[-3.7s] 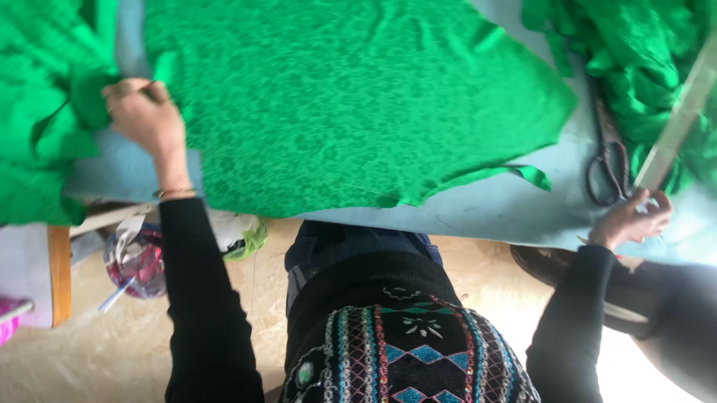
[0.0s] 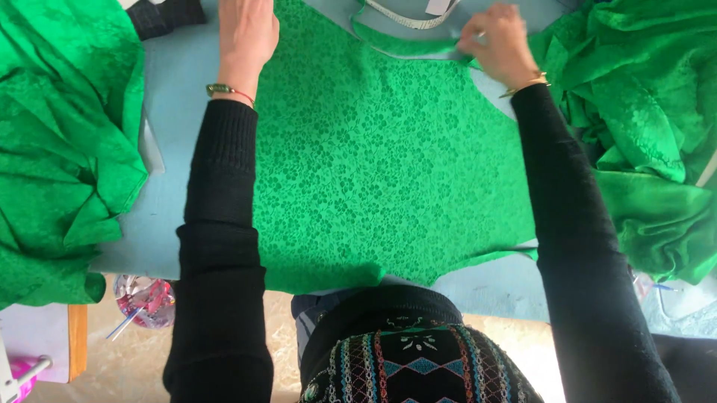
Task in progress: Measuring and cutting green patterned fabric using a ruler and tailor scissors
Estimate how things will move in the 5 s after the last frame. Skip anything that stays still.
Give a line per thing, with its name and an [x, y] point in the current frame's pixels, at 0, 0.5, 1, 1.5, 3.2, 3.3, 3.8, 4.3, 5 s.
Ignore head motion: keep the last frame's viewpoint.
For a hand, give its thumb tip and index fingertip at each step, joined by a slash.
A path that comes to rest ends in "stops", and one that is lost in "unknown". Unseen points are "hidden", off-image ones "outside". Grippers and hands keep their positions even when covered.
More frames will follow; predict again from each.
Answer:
green patterned fabric panel: hidden [368, 154] [353, 168] stops
tailor scissors: [611, 263] [611, 263] [611, 263] [611, 263] hidden hidden [594, 91] [557, 53] [541, 54]
long curved green fabric strip: [409, 47] [522, 1] stops
right hand: [470, 40]/[469, 34] [463, 58]/[467, 46] [482, 78]/[489, 62] [609, 281]/[631, 272] outside outside/[710, 255] [647, 92]/[619, 125] [579, 66]/[532, 73] [569, 76]/[530, 55]

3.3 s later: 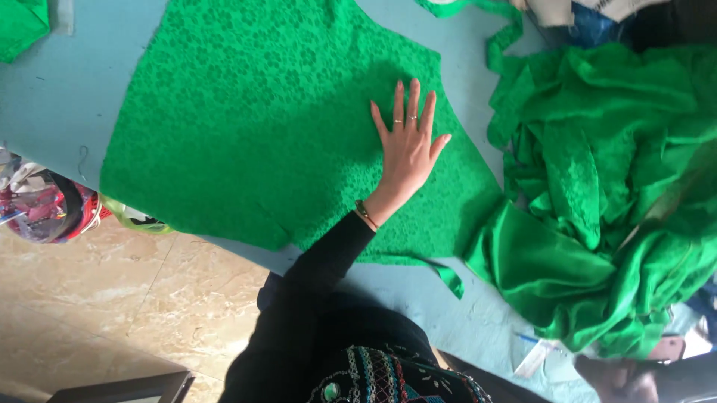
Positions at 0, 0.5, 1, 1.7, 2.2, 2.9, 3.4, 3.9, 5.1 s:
tailor scissors: hidden [535, 129] [515, 82] [505, 85] [509, 85] [510, 80] [503, 79] [504, 84] [480, 75]
left hand: [448, 135]/[433, 92] [451, 121]/[434, 76] stops
right hand: [591, 358]/[586, 322] [578, 146]/[549, 175] [530, 100]/[492, 99] [523, 117]/[497, 86] [530, 97]/[501, 86] [529, 96]/[499, 82] [524, 113]/[497, 80] [526, 117]/[502, 88] [492, 106]/[476, 80]

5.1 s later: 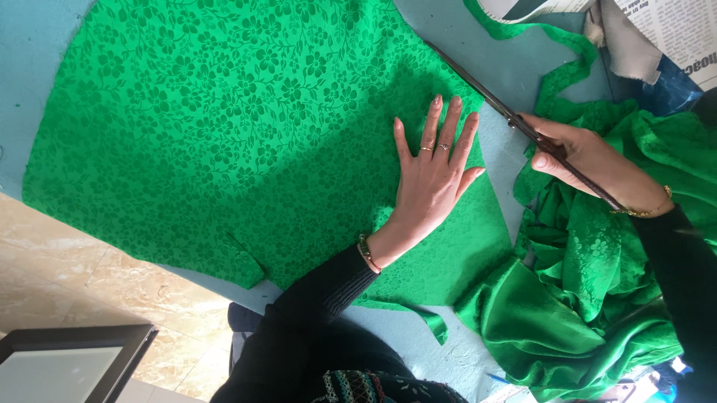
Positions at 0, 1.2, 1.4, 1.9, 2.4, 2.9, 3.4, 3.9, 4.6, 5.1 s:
green patterned fabric panel: [267, 140] [267, 140] [267, 140] [267, 140] [267, 140] [267, 140] [267, 140] [287, 128] [259, 166] [266, 214]
tailor scissors: [529, 130] [518, 119] [564, 101] [578, 145] [578, 145] [578, 145] [578, 145] [578, 145] hidden hidden
left hand: [483, 167]/[476, 114] [482, 167]/[477, 115] [481, 168]/[474, 117] [481, 166]/[470, 118] [401, 112]/[382, 85] [376, 64]/[375, 31] outside outside outside [54, 182]/[55, 178]
right hand: [529, 161]/[515, 118] [530, 151]/[506, 108] [534, 129]/[571, 78] [553, 202]/[590, 174] [466, 338]/[494, 327] [386, 302]/[412, 287] outside [494, 83]/[508, 78] [444, 173]/[448, 179] [327, 295]/[325, 297]

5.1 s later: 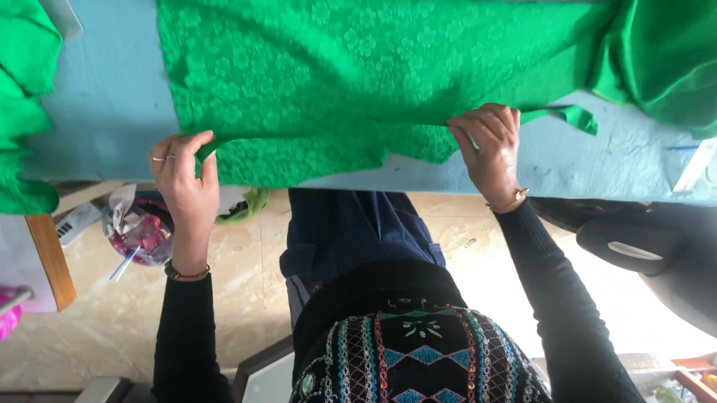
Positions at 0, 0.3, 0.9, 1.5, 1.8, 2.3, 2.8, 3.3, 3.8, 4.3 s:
green patterned fabric panel: [358, 78] [360, 91] [360, 103] [358, 105] [368, 122] stops
left hand: [211, 145]/[210, 134] [213, 158]/[215, 150] [219, 166]/[222, 158] [223, 166]/[223, 156] [318, 166]/[319, 161] [429, 148]/[435, 149] [440, 153]/[442, 157] [429, 158]/[436, 157] [293, 163]/[285, 150] [269, 158]/[254, 168]
right hand: [449, 124]/[449, 123] [445, 145]/[446, 145] [379, 171]/[393, 159] [397, 200]/[404, 192] [495, 154]/[526, 146] [605, 143]/[600, 151] [604, 151]/[602, 152] [605, 152]/[602, 152] [598, 147]/[595, 149] [589, 148]/[593, 147]

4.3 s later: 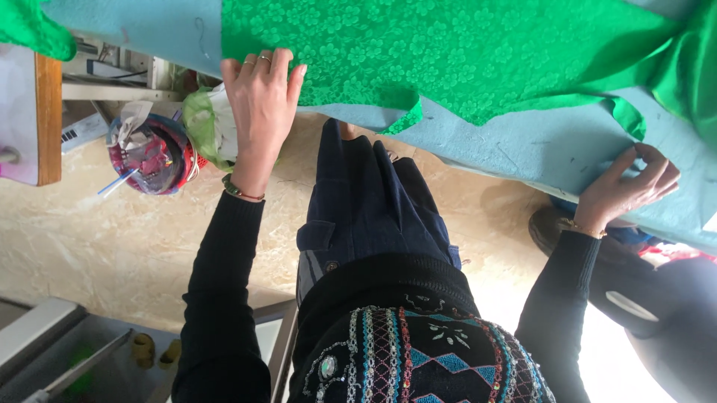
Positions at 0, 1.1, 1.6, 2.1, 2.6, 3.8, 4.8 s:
green patterned fabric panel: [420, 50] [375, 52] [374, 53] [374, 52] [374, 48] [420, 34] [420, 34]
left hand: [304, 61]/[285, 67] [230, 60]/[215, 64] [223, 58]/[216, 68] [218, 43]/[214, 52] [224, 51]/[209, 54] [354, 5]/outside [482, 114]/[490, 113]
right hand: [634, 148]/[637, 150] [626, 153]/[624, 151] [623, 156]/[622, 152] [626, 156]/[624, 153] [626, 154]/[627, 151] [630, 152]/[636, 149] [640, 154]/[639, 151]

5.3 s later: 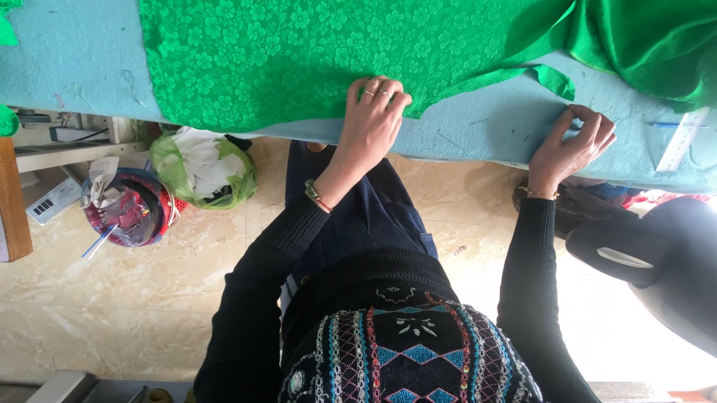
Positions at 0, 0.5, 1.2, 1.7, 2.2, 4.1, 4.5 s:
green patterned fabric panel: [330, 54] [330, 54] [326, 30] [320, 24] [310, 18] outside outside
crumpled heap of green fabric: [650, 47] [650, 47] [650, 47] [650, 47] [650, 47] hidden outside
left hand: [398, 107]/[404, 103] [345, 77]/[342, 74] outside outside outside [405, 49]/[416, 43] [370, 15]/[382, 9]
right hand: [572, 116]/[569, 114] [544, 86]/[547, 82] outside [474, 16]/outside [476, 22]/outside unknown

